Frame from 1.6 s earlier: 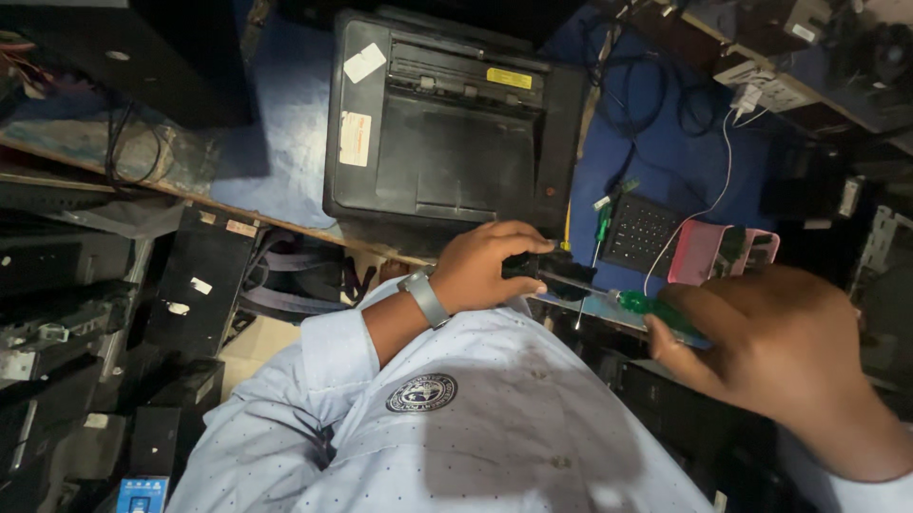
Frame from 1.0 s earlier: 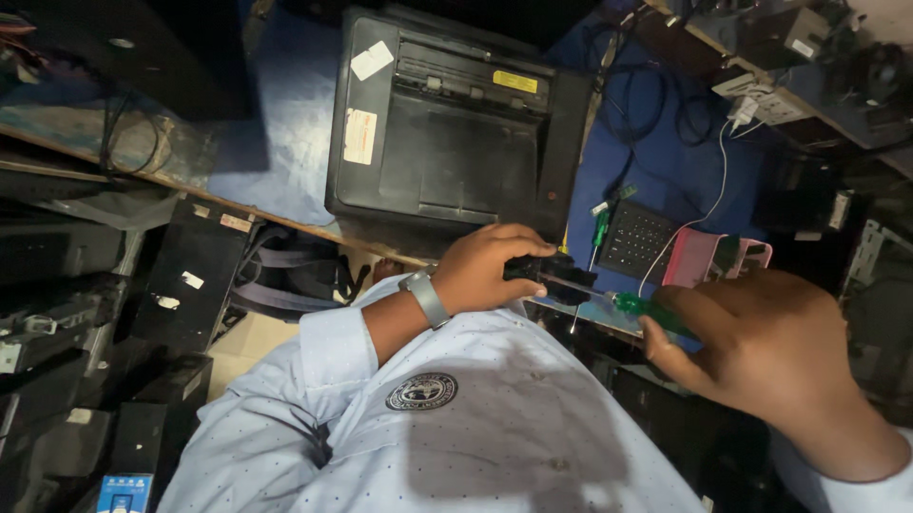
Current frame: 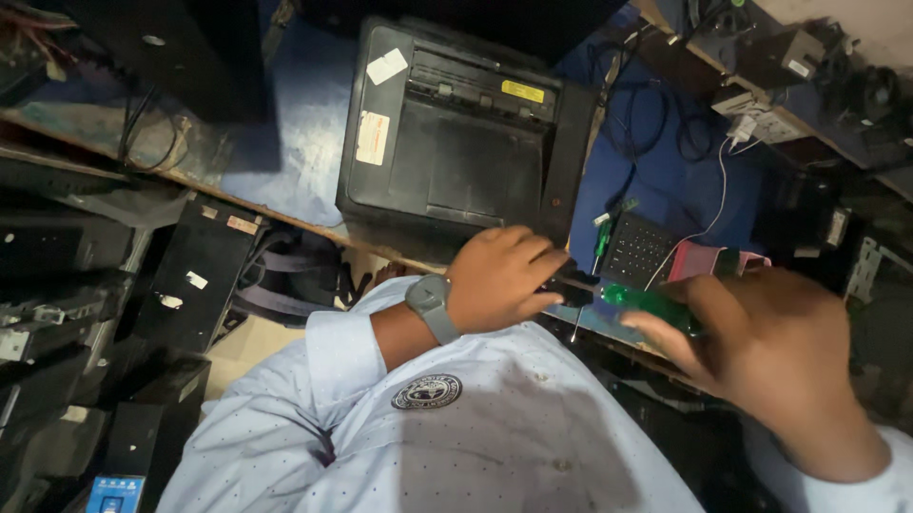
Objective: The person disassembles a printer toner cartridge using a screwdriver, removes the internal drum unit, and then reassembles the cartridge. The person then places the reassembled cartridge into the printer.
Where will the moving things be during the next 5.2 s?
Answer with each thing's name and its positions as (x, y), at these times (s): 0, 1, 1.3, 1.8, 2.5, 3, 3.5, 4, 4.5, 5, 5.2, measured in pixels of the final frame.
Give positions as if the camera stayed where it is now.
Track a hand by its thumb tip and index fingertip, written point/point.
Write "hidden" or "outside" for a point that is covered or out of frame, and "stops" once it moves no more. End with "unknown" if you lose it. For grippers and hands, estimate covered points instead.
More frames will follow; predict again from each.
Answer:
green-handled screwdriver: (621, 295) (618, 287) (623, 293) (615, 292) (612, 267) (596, 257) (602, 255) (597, 262) (604, 263) (617, 265) (610, 264)
black toner cartridge: (568, 285) hidden hidden hidden (556, 267) (554, 263) (561, 267) (554, 259) (560, 267) stops
left hand: (554, 306)/(564, 257) (597, 306)/(599, 262) (589, 297)/(594, 276) (594, 297)/(585, 282) (584, 286)/(596, 252) (585, 282)/(595, 244) (584, 275)/(599, 233) (584, 273)/(595, 214) (586, 271)/(589, 243) (594, 277)/(602, 248) (590, 278)/(604, 252)
right hand: (627, 326)/(698, 312) (620, 312)/(670, 279) (605, 316)/(667, 273) (593, 307)/(657, 277) (578, 263)/(653, 252) (590, 267)/(639, 234) (600, 268)/(645, 227) (600, 271)/(636, 235) (603, 274)/(639, 240) (596, 273)/(654, 248) (609, 272)/(641, 241)

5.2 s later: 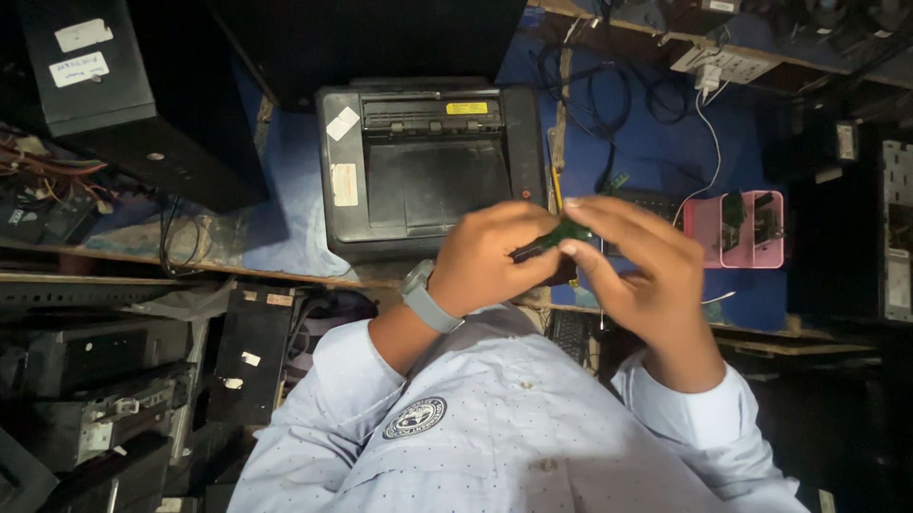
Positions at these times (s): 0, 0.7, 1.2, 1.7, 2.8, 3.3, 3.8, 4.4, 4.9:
green-handled screwdriver: (559, 232) (558, 234) (567, 230) (554, 195) (583, 237) (589, 242) (597, 254) (599, 216) (583, 221)
black toner cartridge: (534, 254) (537, 254) (540, 258) (522, 274) (552, 280) (569, 273) (561, 270) stops
left hand: (558, 252)/(562, 226) (553, 249)/(552, 229) (559, 252)/(569, 224) (544, 226)/(542, 200) (583, 270)/(587, 244) (603, 266)/(590, 261) (609, 268)/(605, 266) (593, 225)/(610, 208) (606, 224)/(586, 240)
right hand: (563, 240)/(576, 204) (567, 243)/(580, 203) (571, 239)/(600, 208) (495, 305)/(499, 257) (549, 272)/(543, 261) (550, 260)/(550, 251) (552, 257)/(550, 246) stops

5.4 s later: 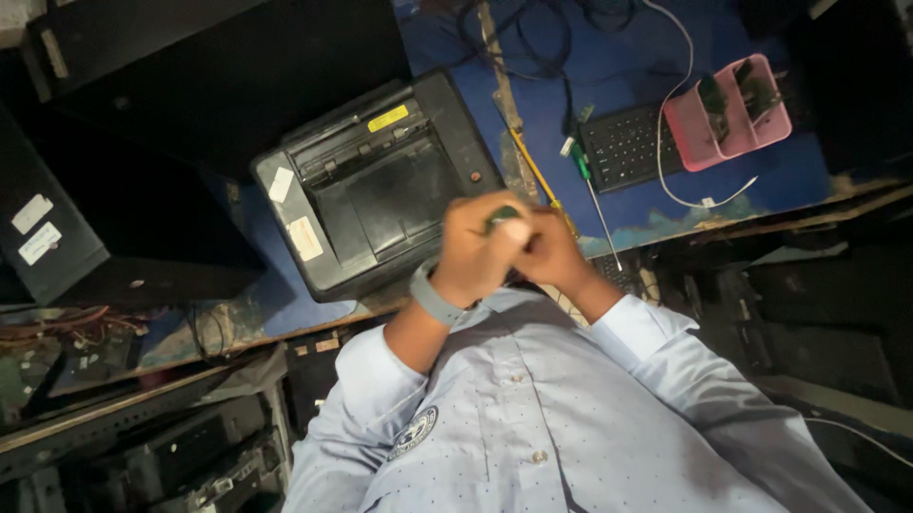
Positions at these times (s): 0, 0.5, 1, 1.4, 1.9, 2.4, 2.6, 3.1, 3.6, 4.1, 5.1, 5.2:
green-handled screwdriver: (502, 219) (391, 307) (413, 305) (441, 299) (426, 284) (541, 242) (551, 206) (541, 182) (536, 206) stops
black toner cartridge: (519, 256) (492, 253) (652, 167) (651, 130) (646, 129) (661, 133) (674, 155) (683, 183) (621, 175) (422, 142) (341, 184) (331, 181)
left hand: (514, 220)/(516, 232) (379, 321)/(417, 303) (401, 286)/(426, 290) (435, 273)/(455, 281) (441, 268)/(429, 267) (545, 248)/(536, 219) (571, 194)/(564, 165) (569, 188)/(554, 147) (529, 260)/(527, 248) (433, 231)/(437, 206) (328, 294)/(313, 292) (327, 291)/(300, 292)
right hand: (493, 250)/(498, 230) (499, 280)/(490, 221) (714, 178)/(740, 162) (723, 174)/(705, 170) (709, 169)/(688, 165) (712, 188)/(691, 186) (725, 208)/(701, 204) (751, 233)/(721, 226) (711, 200)/(677, 197) (534, 110)/(510, 113) (433, 121)/(444, 124) (460, 121)/(462, 135)

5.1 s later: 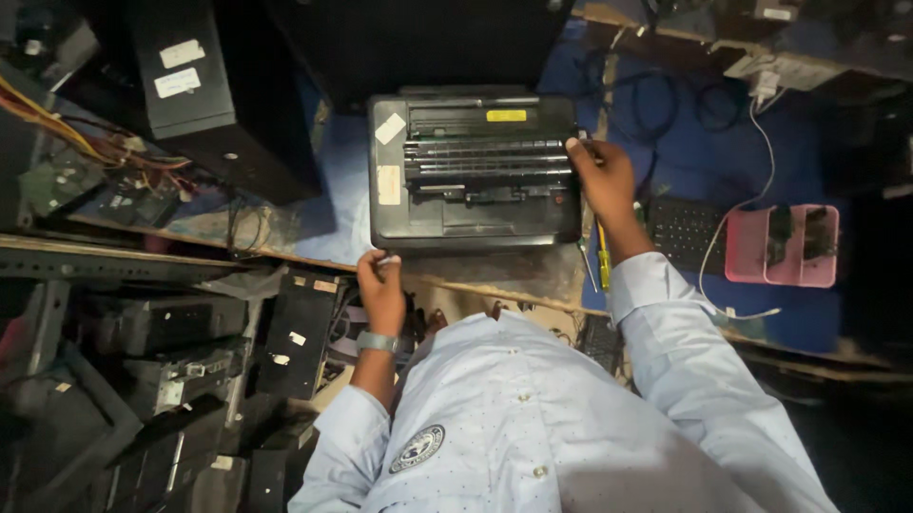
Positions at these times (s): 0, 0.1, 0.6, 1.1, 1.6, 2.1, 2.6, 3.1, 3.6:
printer's fold-down front tray: (476, 249) (476, 249) (479, 242) (479, 241) (480, 257) (482, 287) (473, 295) (465, 292) (492, 284)
left hand: (396, 257)/(380, 249) (396, 254)/(368, 244) (398, 245)/(372, 238) (398, 240)/(370, 237) (403, 249)/(376, 249) (403, 288)/(386, 280) (404, 303)/(387, 290) (404, 296)/(389, 287) (429, 290)/(413, 279)
right hand: (575, 145)/(574, 150) (596, 155)/(584, 166) (553, 232)/(578, 228) (552, 231)/(577, 227) (541, 254)/(580, 239) (565, 289)/(579, 286) (546, 309)/(553, 306) (531, 300)/(537, 299) (546, 237)/(560, 224)

